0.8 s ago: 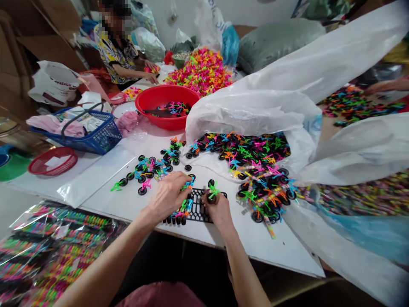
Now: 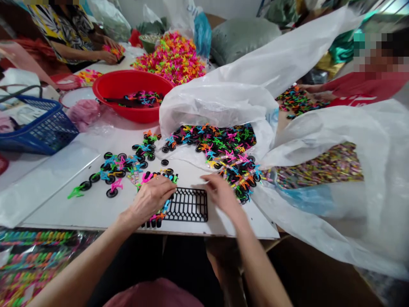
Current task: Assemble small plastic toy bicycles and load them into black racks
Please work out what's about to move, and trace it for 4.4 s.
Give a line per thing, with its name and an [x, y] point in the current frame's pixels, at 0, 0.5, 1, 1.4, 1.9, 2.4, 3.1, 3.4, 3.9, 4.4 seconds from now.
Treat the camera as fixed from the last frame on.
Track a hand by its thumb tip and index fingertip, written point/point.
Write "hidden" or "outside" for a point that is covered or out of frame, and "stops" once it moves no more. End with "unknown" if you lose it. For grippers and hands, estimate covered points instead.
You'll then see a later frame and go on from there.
black plastic rack: [175, 204] [172, 211] [167, 197] [168, 196] [172, 197] [171, 201] [172, 204] [172, 204] [173, 200] [172, 207]
green toy bicycle: hidden [184, 174] [187, 176] [169, 201] [165, 212] stops
pink toy bicycle: hidden hidden hidden hidden hidden [201, 157] [195, 179] [181, 185] [178, 178] [166, 171]
left hand: [175, 190]/[178, 190] [171, 194]/[174, 195] [172, 181]/[173, 182] [170, 203]/[173, 196] [168, 212]/[175, 209] [166, 218]/[174, 216] [175, 186]/[180, 188] [179, 187]/[182, 180] [177, 188]/[183, 185] [179, 190]/[180, 193]
right hand: [205, 186]/[198, 181] [190, 182]/[188, 175] [184, 188]/[184, 187] [175, 204]/[172, 204] [198, 189]/[194, 185] [204, 167]/[199, 166] [186, 184]/[188, 184] [181, 191]/[177, 189] [177, 191]/[175, 188] [224, 164]/[220, 164]

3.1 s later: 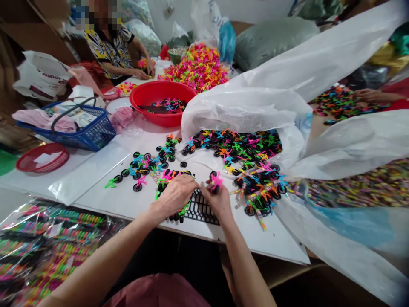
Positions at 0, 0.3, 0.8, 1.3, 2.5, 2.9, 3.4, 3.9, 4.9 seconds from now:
black plastic rack: [190, 204] [190, 203] [191, 200] [190, 206] [182, 190] [184, 192] [186, 198] [180, 199] [185, 202]
pink toy bicycle: [215, 182] [201, 184] [202, 176] [184, 170] stops
orange toy bicycle: hidden hidden hidden hidden hidden hidden [232, 175] [200, 177] [201, 172]
left hand: [195, 187]/[199, 189] [198, 188]/[201, 182] [196, 189]/[202, 186] [198, 191]/[198, 194] [185, 202]/[190, 197] [187, 204]/[192, 203] [196, 185]/[198, 184] [196, 188]/[198, 181] [200, 184]/[198, 186]
right hand: [204, 186]/[206, 186] [199, 193]/[195, 190] [195, 192]/[193, 189] [246, 171]/[241, 170] [189, 201]/[186, 200] [190, 203]/[187, 204] [234, 180]/[235, 183] [197, 190]/[194, 185] [195, 190]/[193, 188]

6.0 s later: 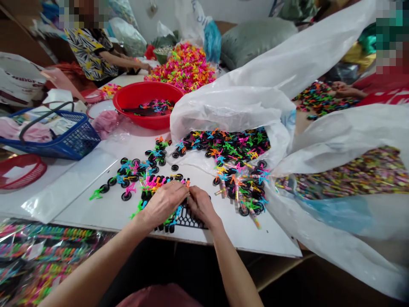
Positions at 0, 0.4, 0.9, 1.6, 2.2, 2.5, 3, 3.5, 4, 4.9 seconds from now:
black plastic rack: [174, 210] [171, 207] [165, 199] [165, 195] [168, 203] [169, 210] [166, 207] [171, 204] [164, 199] [164, 202]
orange toy bicycle: [188, 184] [170, 182] [170, 182] [170, 182] [170, 182] [170, 182] hidden hidden hidden hidden
blue toy bicycle: hidden [221, 180] [209, 179] [181, 205] [175, 211] stops
orange toy bicycle: hidden hidden hidden [211, 187] [211, 187] [212, 190] [188, 190] [176, 180] stops
green toy bicycle: hidden hidden hidden hidden hidden hidden hidden hidden [188, 200] [180, 203]
left hand: [186, 195]/[188, 196] [184, 192]/[186, 193] [188, 181]/[184, 172] [170, 212]/[176, 205] [174, 222]/[180, 218] [175, 214]/[181, 209] [188, 195]/[191, 188] [188, 193]/[188, 192] [177, 188]/[182, 183] [180, 217]/[182, 218]
right hand: [186, 196]/[184, 196] [219, 187]/[222, 186] [209, 186]/[209, 182] [181, 206]/[178, 205] [199, 198]/[200, 200] [211, 193]/[212, 200] [189, 199]/[185, 194] [215, 193]/[216, 189] [189, 207]/[186, 206] [221, 198]/[213, 196]

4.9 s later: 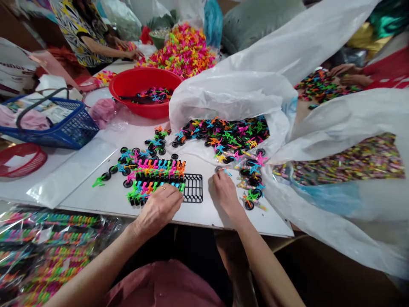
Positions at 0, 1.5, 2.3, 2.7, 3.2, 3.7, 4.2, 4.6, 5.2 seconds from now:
blue toy bicycle: [222, 171] [184, 167] stops
pink toy bicycle: hidden [248, 151] [190, 174] [202, 176] [181, 192] [184, 186] [181, 190] [181, 190] [181, 195]
blue toy bicycle: hidden hidden [240, 174] [240, 174] [240, 174] [240, 174] [240, 172] [217, 178] [217, 178]
left hand: [183, 200]/[184, 202] [190, 175]/[190, 176] [187, 179]/[187, 179] [184, 170]/[185, 169] [179, 194]/[186, 189] [184, 195]/[185, 195] [181, 202]/[185, 198] [180, 201]/[186, 197] [175, 201]/[187, 193]
right hand: [222, 186]/[215, 183] [246, 156]/[243, 153] [201, 175]/[200, 176] [198, 186]/[203, 188] [183, 194]/[181, 195] [184, 195]/[179, 192] [243, 184]/[236, 185] [218, 194]/[208, 190] [183, 197]/[180, 200]

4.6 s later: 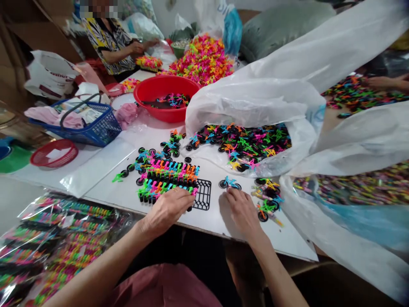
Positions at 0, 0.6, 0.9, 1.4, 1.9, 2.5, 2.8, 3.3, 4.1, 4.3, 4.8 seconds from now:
pink toy bicycle: [194, 193] [194, 195] [190, 198] [191, 200] [190, 197] [188, 198] [189, 199] [189, 199] [193, 195] stops
blue toy bicycle: [230, 183] [230, 183] [230, 183] [230, 183] [230, 183] [230, 183] [230, 183] [230, 183] [230, 182] [225, 178] [205, 179]
left hand: [193, 202]/[198, 198] [188, 201]/[199, 195] [185, 200]/[195, 190] [181, 216]/[182, 216] [183, 210]/[179, 209] [181, 206]/[182, 208] [182, 208]/[181, 207] [185, 214]/[183, 215] [180, 184]/[185, 180] [200, 180]/[206, 181] [207, 184]/[211, 176]
right hand: [230, 199]/[220, 194] [195, 198]/[191, 201] [192, 198]/[188, 197] [193, 202]/[190, 201] [192, 201]/[190, 199] [192, 202]/[190, 198] [192, 202]/[190, 200] [193, 202]/[190, 201] [228, 191]/[233, 192] [220, 185]/[222, 188] [205, 186]/[201, 182]

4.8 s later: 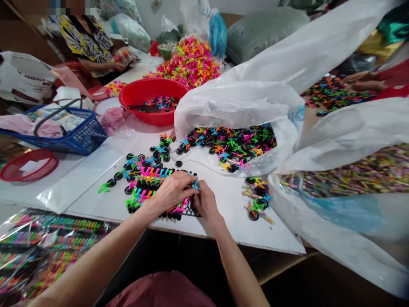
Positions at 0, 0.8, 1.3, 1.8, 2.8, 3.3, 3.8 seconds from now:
blue toy bicycle: [196, 185] [190, 174] [190, 174] [190, 174] [190, 174] [190, 174] hidden
pink toy bicycle: hidden [230, 158] [212, 178] [200, 198] [191, 199] [189, 202] [189, 202]
green toy bicycle: [258, 208] [258, 208] [258, 208] [258, 208] [258, 208] [258, 207] [207, 185]
left hand: [198, 190]/[201, 182] [194, 185]/[195, 188] [192, 181]/[191, 181] [194, 209]/[192, 203] [192, 212]/[195, 207] [186, 213]/[193, 210] [194, 186]/[198, 181]
right hand: [197, 191]/[192, 187] [228, 168]/[223, 169] [217, 185]/[219, 187] [193, 205]/[192, 203] [191, 208]/[186, 204] [267, 219]/[263, 214] [199, 190]/[197, 186]

